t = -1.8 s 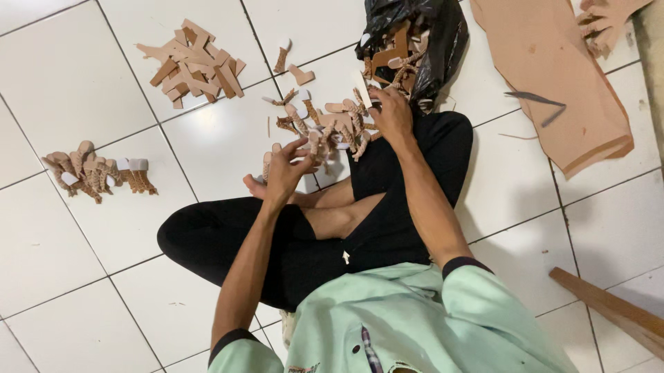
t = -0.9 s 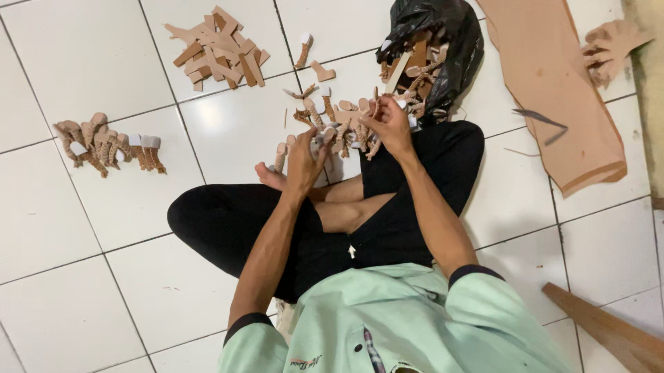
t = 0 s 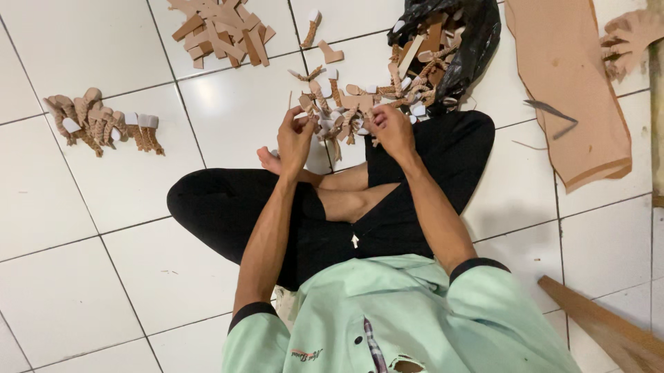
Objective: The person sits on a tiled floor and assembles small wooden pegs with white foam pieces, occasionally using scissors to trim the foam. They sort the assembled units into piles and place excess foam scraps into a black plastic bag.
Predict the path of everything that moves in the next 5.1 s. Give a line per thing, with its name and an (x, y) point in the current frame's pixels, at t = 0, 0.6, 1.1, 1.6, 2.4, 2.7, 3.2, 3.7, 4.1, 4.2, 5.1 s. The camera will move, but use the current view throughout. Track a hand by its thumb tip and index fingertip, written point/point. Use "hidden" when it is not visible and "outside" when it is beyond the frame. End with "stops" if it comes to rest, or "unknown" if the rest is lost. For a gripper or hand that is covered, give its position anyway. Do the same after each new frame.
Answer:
braided strap with white tip: hidden (331, 115) (189, 106) (176, 120) (158, 140) stops
left hand: (314, 120)/(306, 108) (332, 127)/(330, 110) (197, 104)/(187, 102) (156, 101)/(141, 95) (334, 137)/(339, 131) (325, 127)/(321, 117) (324, 132)/(311, 129) (329, 128)/(319, 139) (331, 136)/(318, 122) (326, 135)/(317, 121) (323, 128)/(322, 123)
right hand: (363, 126)/(373, 111) (341, 133)/(340, 119) (322, 145)/(319, 126) (396, 97)/(400, 86) (346, 137)/(343, 127) (353, 124)/(353, 118) (349, 130)/(355, 122) (350, 128)/(346, 130) (347, 130)/(345, 130) (363, 114)/(367, 107) (382, 109)/(382, 103)

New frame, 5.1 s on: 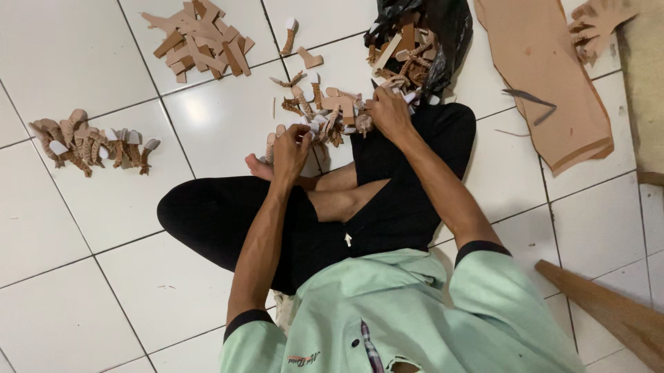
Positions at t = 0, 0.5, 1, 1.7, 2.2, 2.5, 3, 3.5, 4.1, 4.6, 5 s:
tan braided strap with rounded tab: (270, 147) (270, 147) (270, 147) (270, 147) (270, 147) (270, 147) (229, 133) (184, 118) (176, 132) (171, 143) (171, 143)
tan braided strap with rounded tab: (280, 138) (280, 138) (280, 138) (280, 138) (280, 138) (280, 138) (237, 127) (190, 114) (185, 129) (181, 141) (181, 141)
left hand: (309, 130)/(307, 126) (322, 131)/(319, 123) (298, 116)/(306, 115) (125, 140)/(86, 133) (95, 140)/(61, 103) (232, 118)/(217, 113) (287, 130)/(272, 132) (189, 117)/(181, 105) (185, 114)/(154, 102) (291, 78)/(288, 68) (300, 117)/(294, 96)
right hand: (365, 109)/(365, 102) (357, 110)/(353, 112) (311, 130)/(309, 123) (302, 157)/(301, 148) (308, 151)/(308, 145) (294, 152)/(291, 136) (310, 129)/(309, 116) (302, 127)/(304, 108) (303, 94)/(311, 87) (330, 91)/(334, 83) (306, 114)/(305, 107)

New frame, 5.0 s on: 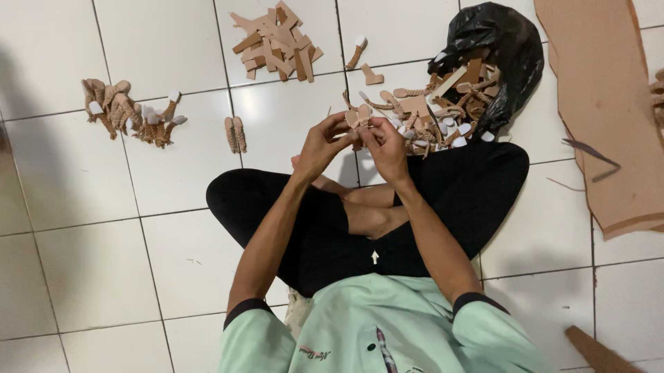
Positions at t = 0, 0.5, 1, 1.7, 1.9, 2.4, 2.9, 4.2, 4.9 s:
braided strap with white tip: hidden hidden (358, 113) (295, 121) (278, 123) (239, 128) stops
left hand: (354, 131)/(352, 111) (363, 157)/(358, 146) (360, 110)/(363, 110) (269, 131)/(259, 140) (254, 112)/(242, 126) (171, 143)/(147, 108) (133, 105)/(120, 88) (323, 106)/(329, 99) (347, 129)/(349, 122)
right hand: (360, 129)/(361, 122) (366, 130)/(373, 125) (386, 126)/(387, 118) (340, 136)/(344, 123) (360, 106)/(369, 91) (386, 122)/(391, 117) (388, 136)/(394, 130) (336, 115)/(334, 111) (352, 134)/(354, 130)

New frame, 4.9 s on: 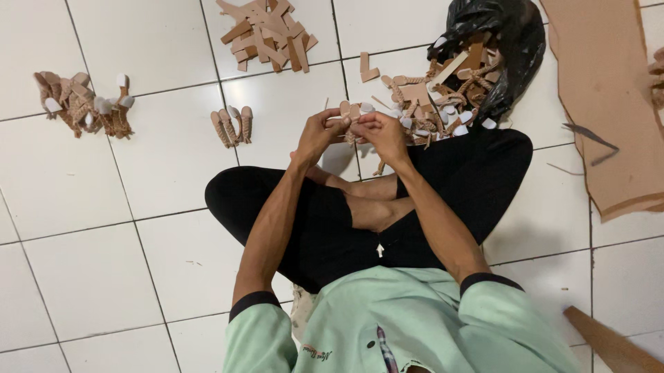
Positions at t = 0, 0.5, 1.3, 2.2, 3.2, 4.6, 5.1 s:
left hand: (349, 119)/(349, 112) (277, 114)/(272, 122) (331, 123)/(328, 122) (319, 132)/(316, 131) (323, 117)/(328, 114) (341, 123)/(343, 115) (241, 105)/(224, 113)
right hand: (354, 124)/(355, 119) (359, 137)/(361, 135) (332, 130)/(338, 124) (425, 87)/(426, 82) (349, 138)/(359, 145) (351, 137)/(360, 129) (404, 109)/(408, 105)

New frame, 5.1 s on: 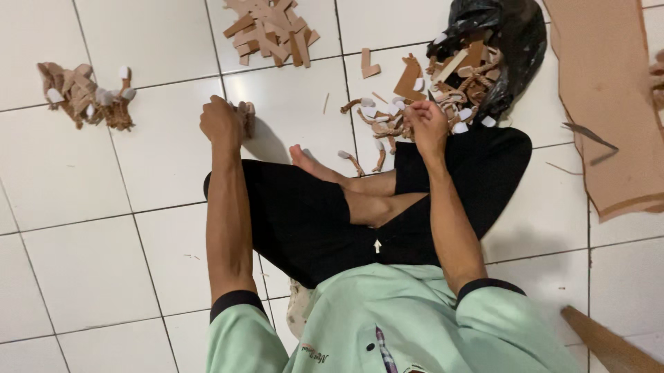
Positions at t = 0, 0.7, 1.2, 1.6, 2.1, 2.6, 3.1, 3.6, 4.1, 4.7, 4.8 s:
curved braided strap with white tip: hidden hidden hidden hidden hidden (372, 117) (316, 130) (267, 141) stops
left hand: (242, 100)/(226, 107) (329, 125)/(327, 121) (364, 138)/(362, 117) (359, 139)/(352, 123) (365, 129)/(369, 116) (373, 108)/(377, 107) (253, 102)/(243, 110) (323, 125)/(317, 116) (354, 145)/(347, 136) (371, 149)/(354, 131) (372, 147)/(358, 135)
right hand: (405, 107)/(408, 103) (405, 103)/(410, 92) (363, 126)/(371, 107) (386, 113)/(389, 106) (406, 109)/(422, 100) (383, 126)/(395, 110) (409, 104)/(418, 96) (388, 114)/(401, 114) (377, 138)/(382, 125) (373, 146)/(381, 139) (370, 149)/(376, 146)

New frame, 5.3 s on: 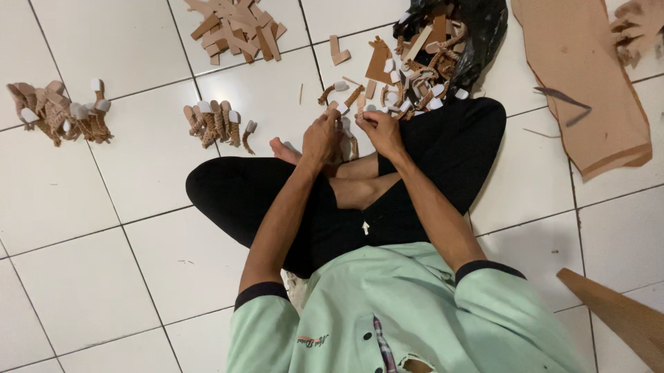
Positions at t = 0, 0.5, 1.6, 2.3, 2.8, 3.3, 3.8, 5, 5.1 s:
left hand: (345, 125)/(339, 111) (343, 111)/(336, 100) (344, 124)/(332, 120) (320, 114)/(323, 107) (322, 106)/(330, 106) (328, 114)/(323, 102) (336, 116)/(333, 101) (334, 116)/(334, 113) (333, 115)/(334, 112)
right hand: (353, 118)/(357, 114) (343, 127)/(343, 110) (352, 122)/(367, 117) (400, 108)/(412, 91) (377, 110)/(378, 97) (386, 97)/(395, 93) (354, 132)/(358, 130) (385, 84)/(394, 87) (385, 85)/(387, 89)

